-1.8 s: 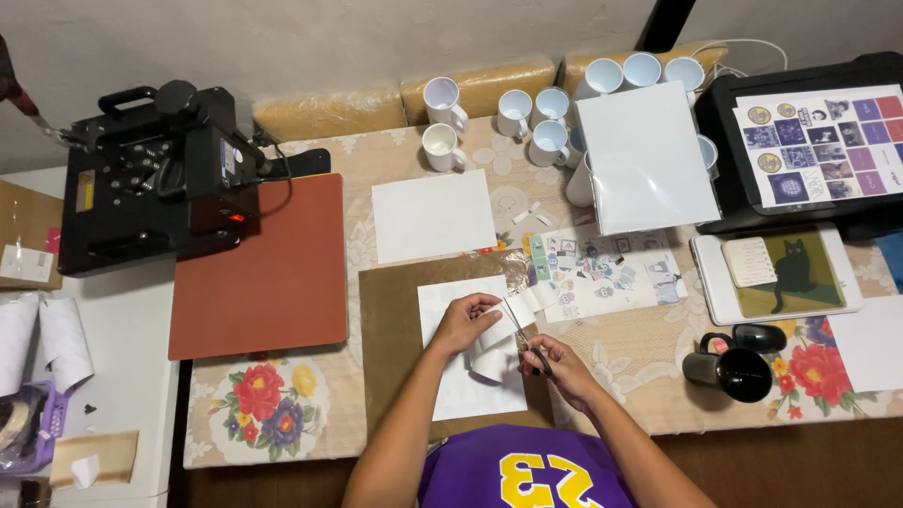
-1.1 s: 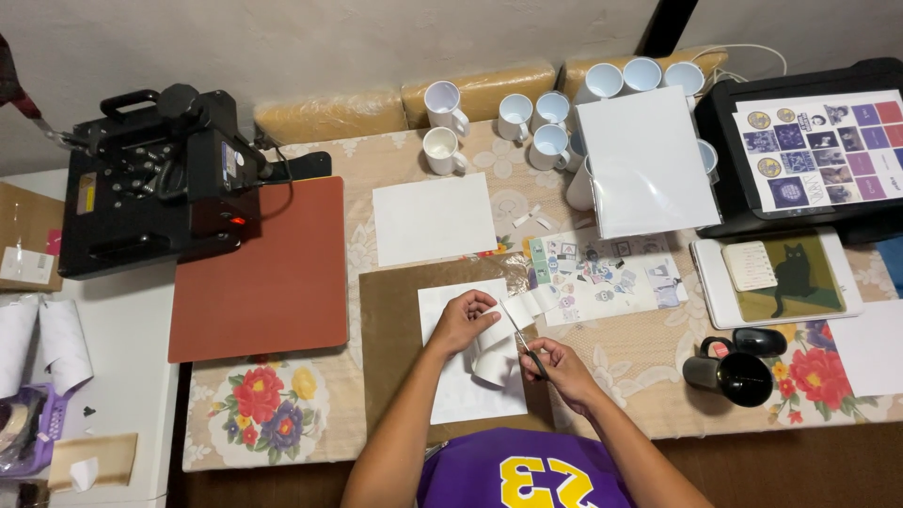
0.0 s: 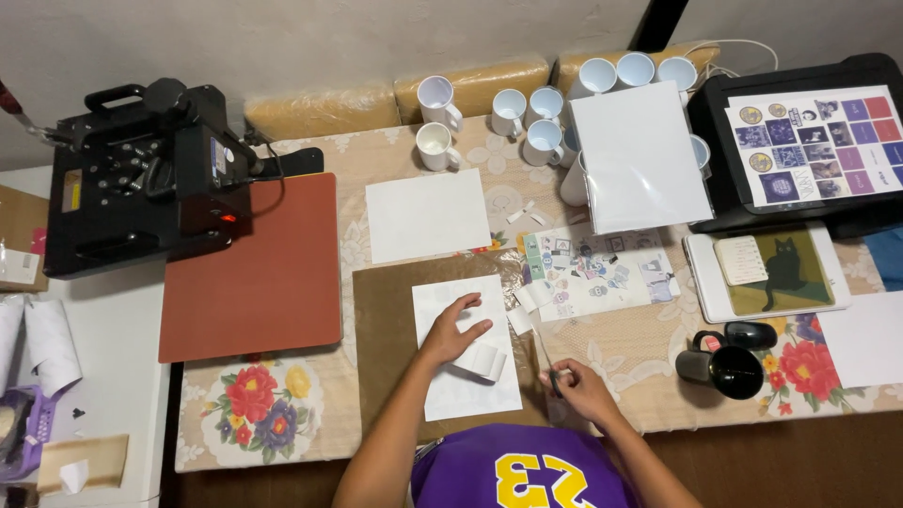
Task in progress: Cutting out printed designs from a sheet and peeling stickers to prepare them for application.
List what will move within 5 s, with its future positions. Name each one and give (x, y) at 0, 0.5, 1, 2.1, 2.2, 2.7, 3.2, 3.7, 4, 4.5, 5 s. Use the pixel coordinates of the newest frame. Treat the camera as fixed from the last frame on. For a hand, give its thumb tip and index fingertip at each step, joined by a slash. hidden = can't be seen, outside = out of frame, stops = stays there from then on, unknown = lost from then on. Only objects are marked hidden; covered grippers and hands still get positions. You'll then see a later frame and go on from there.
black-handled scissors: (550, 368) (595, 378) (608, 372) (604, 377) (603, 377) (604, 379) (612, 373) (613, 359) (611, 360) stops
roll of tape: (480, 361) (484, 360) (492, 353) (509, 152) stops
left hand: (488, 323)/(480, 297) (472, 383)/(470, 335) (469, 353)/(484, 321) (509, 156)/(499, 158) (524, 179)/(523, 173) (490, 176)/(490, 172) (424, 160)/(428, 146) (544, 286)/(532, 266) (575, 270)/(554, 243) (598, 274)/(589, 243) (591, 283)/(584, 255)
right hand: (543, 376)/(549, 377) (588, 391)/(607, 388) (600, 384)/(619, 375) (606, 396)/(612, 373) (604, 397)/(615, 369) (604, 397)/(616, 372) (614, 391)/(619, 367) (613, 375)/(620, 363) (625, 382)/(629, 367) (614, 287)/(632, 260) (603, 278)/(607, 256)

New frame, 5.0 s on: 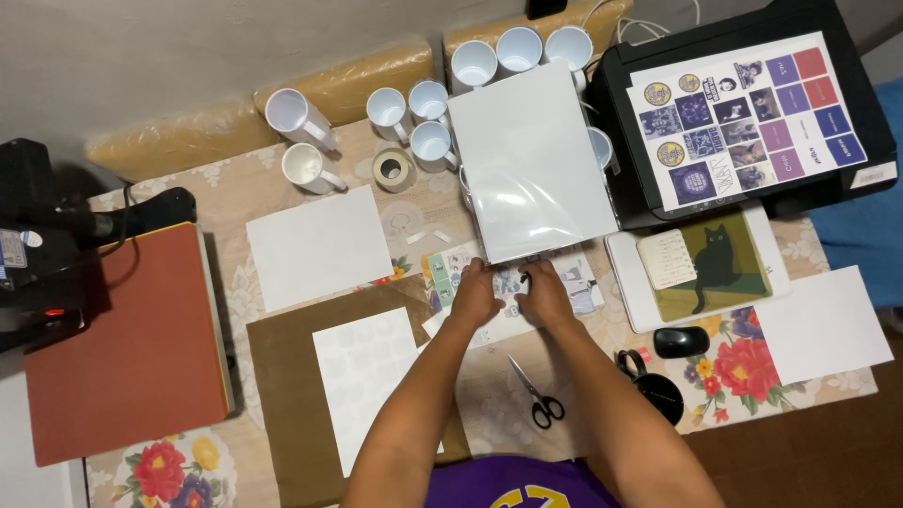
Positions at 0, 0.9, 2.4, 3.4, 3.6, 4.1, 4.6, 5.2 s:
bunch of small printed cutouts: (509, 282) (502, 284) (472, 272) (289, 147) (307, 155) (310, 162) (305, 167) (305, 167)
left hand: (504, 307)/(495, 274) (495, 297)/(485, 273) (473, 290)/(470, 263) (283, 154)/(280, 139) (305, 157)/(298, 145) (296, 175)/(286, 147) (441, 315)/(437, 294) (446, 326)/(442, 318)
right hand: (516, 299)/(521, 272) (513, 298)/(509, 273) (477, 280)/(475, 261) (486, 313)/(498, 271) (488, 312)/(498, 272) (494, 309)/(501, 272) (502, 304)/(520, 270) (497, 298)/(509, 283)

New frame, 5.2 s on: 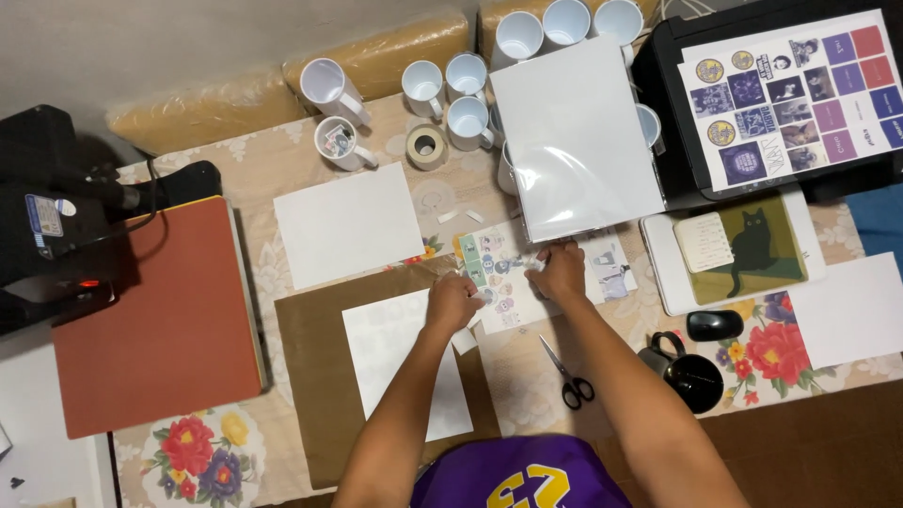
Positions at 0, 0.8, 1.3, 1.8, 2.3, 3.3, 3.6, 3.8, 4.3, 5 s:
printed cartoon sheet with green edge: (542, 274) (542, 274) (542, 274) (542, 274) (536, 278) (538, 288) (526, 286) (515, 288) (492, 286) (367, 276)
small printed paper scraps: (536, 262) (554, 299) (618, 279) (616, 278) (613, 277) (607, 297) (604, 297) (602, 298) (582, 292) (488, 264)
left hand: (479, 304)/(475, 296) (464, 305)/(463, 297) (485, 322)/(467, 299) (473, 342)/(462, 322) (496, 309)/(466, 290) (484, 295)/(478, 288) (466, 296)/(463, 286) (457, 297)/(454, 286) (430, 299)/(429, 286) (325, 323)/(320, 311)
right hand: (529, 278)/(541, 263) (553, 304)/(550, 293) (594, 285)/(625, 269) (586, 286)/(619, 265) (590, 285)/(611, 276) (596, 299)/(602, 294) (595, 298)/(601, 294) (593, 299)/(598, 293) (581, 292)/(579, 288) (497, 264)/(500, 262)

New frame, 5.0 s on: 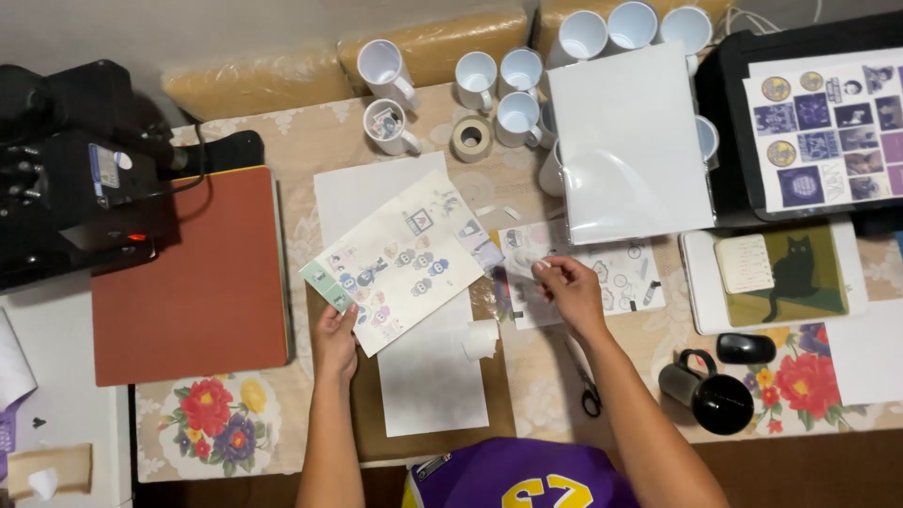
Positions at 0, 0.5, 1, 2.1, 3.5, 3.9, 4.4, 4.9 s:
printed cartoon sheet with green edge: (402, 262) (417, 304) (439, 302) (578, 273) (586, 269) stops
small printed paper scraps: (526, 264) (392, 127) (385, 122) stops
thin white paper strip: (485, 210) (485, 210) (485, 210) (485, 210) (485, 210) (484, 213) (475, 200) (457, 209)
left hand: (356, 305)/(351, 293) (370, 345)/(370, 334) (399, 325)/(402, 319) (529, 278)/(508, 265) (484, 230)/(478, 211) (482, 223)/(476, 218) (469, 212)/(468, 202) (457, 203)/(456, 195)
right hand: (537, 266)/(539, 263) (404, 131)/(405, 138) (453, 223)/(458, 211) (587, 336)/(609, 316) (538, 214)/(531, 215) (505, 215)/(510, 212) (474, 195)/(483, 190) (464, 208)/(458, 194)

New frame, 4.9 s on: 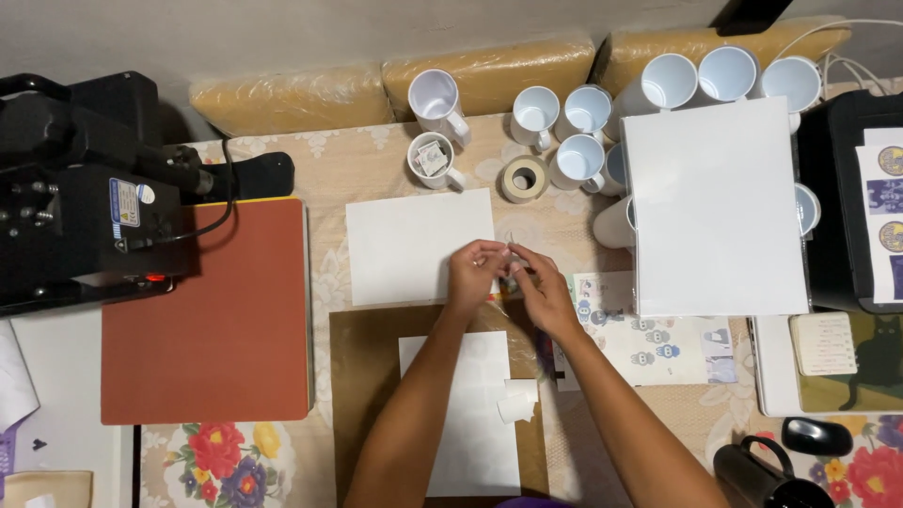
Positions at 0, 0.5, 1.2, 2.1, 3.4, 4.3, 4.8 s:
black-handled scissors: (636, 460) (636, 460) (637, 457) (631, 471) (655, 482) (632, 483) (622, 461)
small white sticker piece: (515, 408) (515, 404) (513, 397) (533, 402) hidden (567, 396) (575, 426)
small white sticker piece: (522, 391) (522, 386) (521, 382) (531, 394) hidden (610, 392) (610, 392)
thin white paper strip: (505, 260) (414, 158) hidden hidden hidden hidden hidden
left hand: (503, 248)/(502, 240) (410, 170)/(409, 151) (511, 422)/(496, 390) (537, 426)/(531, 390) (526, 432)/(532, 416) (565, 420)/(560, 375) (580, 417)/(570, 400)
right hand: (517, 265)/(511, 247) (529, 396)/(529, 370) (623, 476)/(635, 451) (636, 494)/(640, 470) (651, 505)/(645, 471) (623, 506)/(624, 473) (604, 479)/(615, 435)

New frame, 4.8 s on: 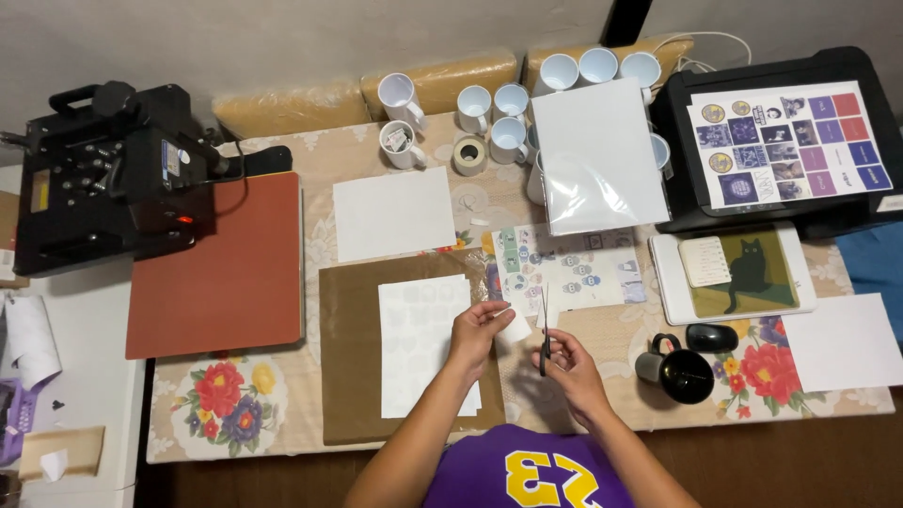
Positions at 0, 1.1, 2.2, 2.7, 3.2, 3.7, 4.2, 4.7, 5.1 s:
black-handled scissors: (545, 337) (531, 321) (569, 352) (566, 350) (565, 350) (575, 372) (591, 380) (585, 363) (544, 309)
blank white paper sheet: (394, 213) (394, 213) (394, 209) (394, 209) (382, 237) (498, 283) (566, 266) stops
small white sticker piece: (514, 327) (497, 277) (513, 330) stops
left hand: (513, 312)/(507, 304) (501, 281)/(491, 274) (367, 238)/(346, 249) (366, 240)/(337, 246) (379, 285)/(371, 282) (458, 327)/(448, 330) (527, 290)/(505, 286) (515, 308)/(492, 302) (515, 338)/(492, 315)
right hand: (534, 358)/(545, 331) (520, 340)/(518, 312) (561, 367)/(566, 353) (557, 363)/(561, 349) (555, 368)/(562, 351) (566, 392)/(571, 374) (579, 400)/(586, 385) (571, 379)/(585, 362) (547, 330)/(556, 300)

